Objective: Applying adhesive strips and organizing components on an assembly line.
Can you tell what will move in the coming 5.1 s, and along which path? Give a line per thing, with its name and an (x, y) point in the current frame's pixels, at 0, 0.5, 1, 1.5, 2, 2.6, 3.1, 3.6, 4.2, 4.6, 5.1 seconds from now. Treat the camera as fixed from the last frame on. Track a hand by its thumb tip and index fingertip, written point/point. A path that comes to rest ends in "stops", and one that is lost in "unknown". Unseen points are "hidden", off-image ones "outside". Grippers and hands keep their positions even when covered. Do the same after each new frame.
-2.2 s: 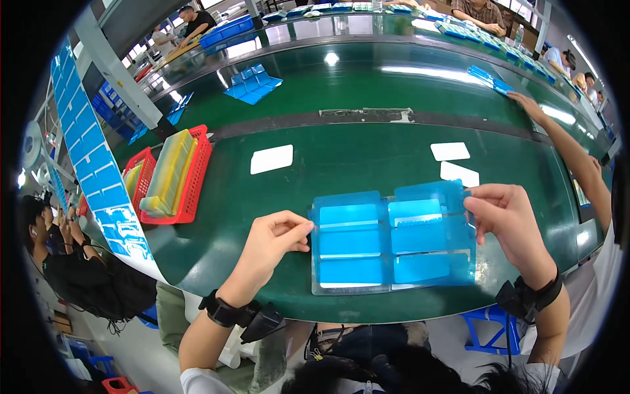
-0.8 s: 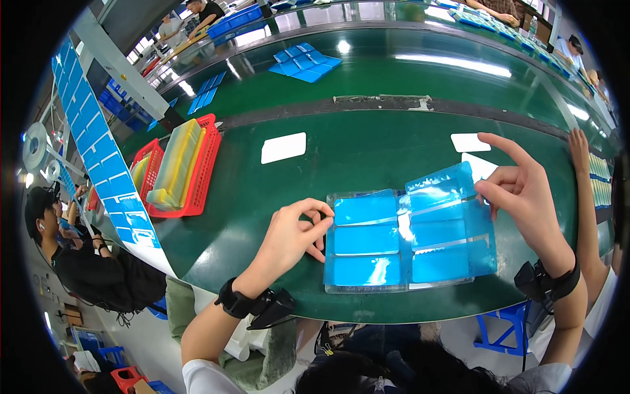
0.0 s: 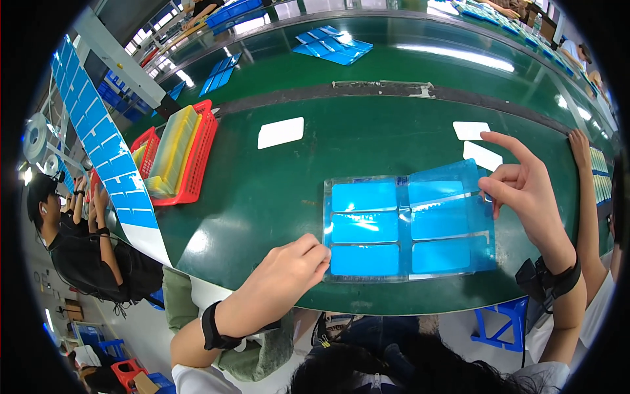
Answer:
blue six-panel adhesive film sheet: (406, 223) (399, 225) (399, 230) (400, 228) (404, 224) (366, 41) (387, 33) stops
white rounded card: (282, 132) (282, 132) (282, 132) (282, 132) (282, 132) (288, 131) (284, 140) (292, 168) (363, 195) stops
white rounded card: (471, 131) (471, 131) (471, 131) (471, 131) (471, 131) (471, 131) (474, 134) (484, 161) (434, 195) stops
white rounded card: (482, 156) (482, 156) (482, 156) (482, 156) (482, 156) (482, 156) (476, 154) (490, 173) (435, 237) (434, 266) (423, 230)
left hand: (323, 266)/(321, 260) (323, 282)/(334, 270) (338, 272)/(353, 246) (344, 230)/(348, 209) (273, 198)/(274, 163) (278, 161)/(287, 130) (279, 165)/(285, 145) (280, 187)/(293, 169) (346, 235)/(364, 210) (359, 278)/(367, 240) (273, 171)/(283, 154)
right hand: (483, 182)/(482, 139) (462, 264)/(468, 245) (448, 263)/(459, 240) (445, 223)/(454, 206) (446, 208)/(443, 179) (419, 13)/(426, 12) (473, 177)/(472, 139) (497, 181)/(484, 155) (444, 236)/(434, 207) (444, 260)/(437, 238) (435, 239)/(428, 223)

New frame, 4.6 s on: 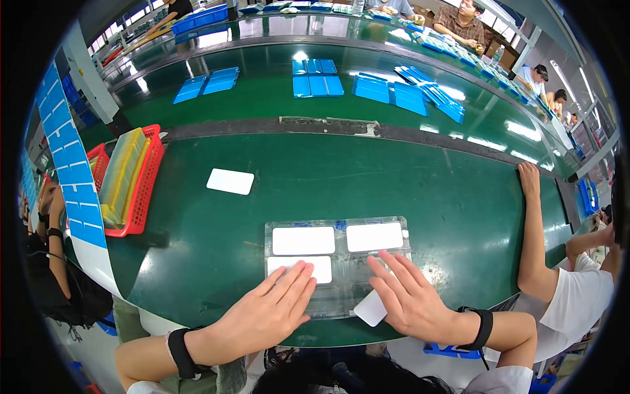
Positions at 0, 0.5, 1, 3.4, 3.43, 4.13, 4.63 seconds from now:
white rounded card: (230, 181) (227, 190) (234, 190) (306, 298) stops
white rounded card: (375, 306) (363, 274) (373, 268) (377, 265) (378, 264) (375, 269) (375, 269)
left hand: (303, 316)/(308, 282) (216, 207)/(225, 190) (227, 201)/(230, 200) (327, 314)/(326, 295) (326, 314)/(328, 295) (276, 352)/(277, 340) (277, 350)/(280, 354)
right hand: (385, 297)/(377, 278) (375, 277)/(367, 264) (339, 299)/(376, 252) (348, 299)/(363, 272) (348, 299)/(364, 271) (429, 335)/(427, 331) (409, 317)/(406, 311)

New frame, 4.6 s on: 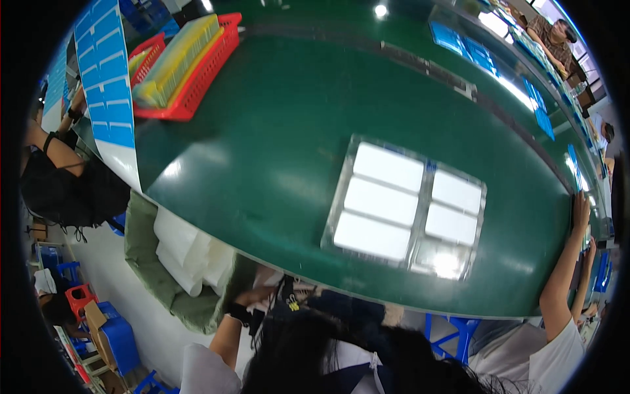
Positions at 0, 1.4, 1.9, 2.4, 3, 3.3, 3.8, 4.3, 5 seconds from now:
thick stack of yellow-edged white cards: hidden hidden hidden (157, 89) (157, 89) (156, 85) (158, 93) (158, 91) (142, 84)
left hand: (275, 289)/(276, 294) (256, 294)/(256, 290) (135, 94)/(143, 49) (131, 113)/(147, 76) (129, 118)/(139, 77) (134, 117)/(145, 76) (127, 113)/(143, 81) (127, 111)/(138, 80) (119, 88)/(123, 54)
right hand: (417, 296)/(417, 288) (535, 187)/(532, 172) (589, 232)/(588, 212) (606, 237)/(606, 212) (279, 33)/(264, 35) (176, 71)/(154, 64) (186, 80)/(179, 78) (186, 80)/(183, 78) (132, 79)/(137, 49)

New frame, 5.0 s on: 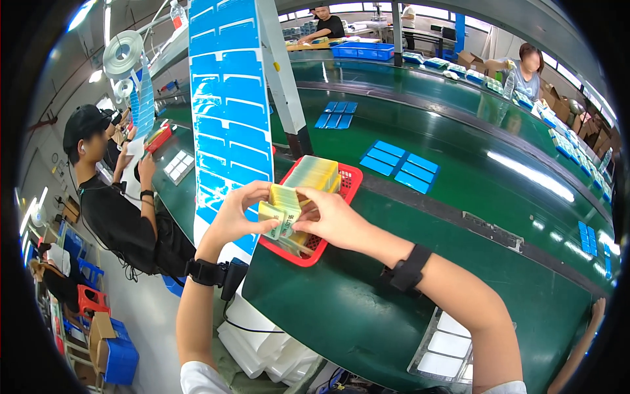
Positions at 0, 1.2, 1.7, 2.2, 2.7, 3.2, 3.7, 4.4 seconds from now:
thick stack of yellow-edged white cards: (281, 212) (413, 262) (397, 261) (389, 264) (381, 269) (399, 276) (401, 267) (413, 242)
left hand: (277, 225)/(278, 190) (426, 289)/(416, 247) (402, 285)/(413, 248) (390, 287)/(405, 256) (387, 288)/(401, 263) (387, 297)/(421, 279) (380, 300)/(419, 291) (318, 277)/(328, 244)
right hand: (295, 227)/(293, 193) (422, 295)/(423, 256) (525, 350)/(547, 314) (500, 391)/(515, 376) (502, 386)/(515, 372) (450, 257)/(436, 257) (410, 282)/(408, 248) (421, 263)/(427, 225)

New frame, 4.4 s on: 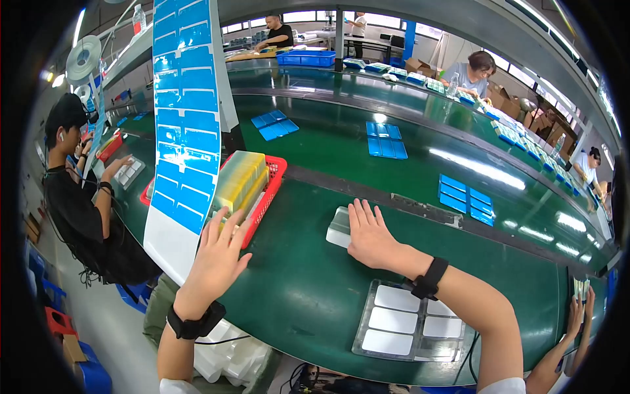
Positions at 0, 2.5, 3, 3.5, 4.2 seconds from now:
left hand: (246, 258)/(251, 222) (220, 233)/(238, 223) (215, 234)/(224, 225) (214, 231)/(220, 226) (229, 231)/(240, 221)
right hand: (352, 245)/(353, 207) (470, 332)/(491, 315) unknown

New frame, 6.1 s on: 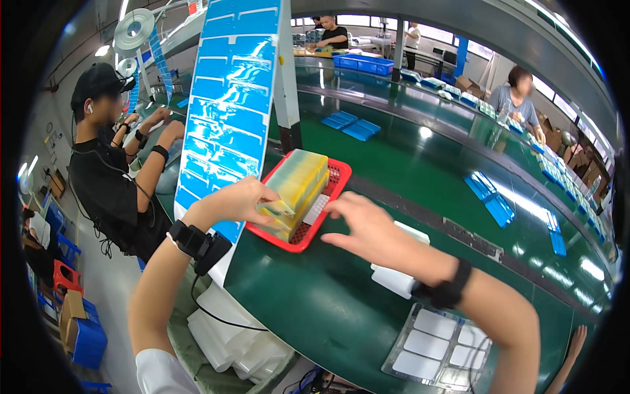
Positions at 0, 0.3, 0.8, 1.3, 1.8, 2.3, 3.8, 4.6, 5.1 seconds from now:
thin stack of yellow-edged white cards: (278, 209) (277, 209) (292, 195) (371, 291) (365, 283) (373, 301) (385, 272) (378, 269) (376, 277)
left hand: (273, 225)/(273, 210) (269, 222)/(267, 208) (287, 211)/(280, 194) (371, 302)/(373, 278) (354, 298)/(363, 275) (365, 317)/(376, 292) (370, 280)/(399, 258) (368, 278)/(375, 241) (284, 211)/(310, 168)
right hand: (328, 240)/(332, 211) (282, 235)/(290, 224) (303, 207)/(305, 188) (396, 304)/(380, 273) (383, 294)/(381, 278) (400, 317)/(396, 307) (400, 283)/(415, 260) (395, 284)/(414, 240) (478, 333)/(507, 286)

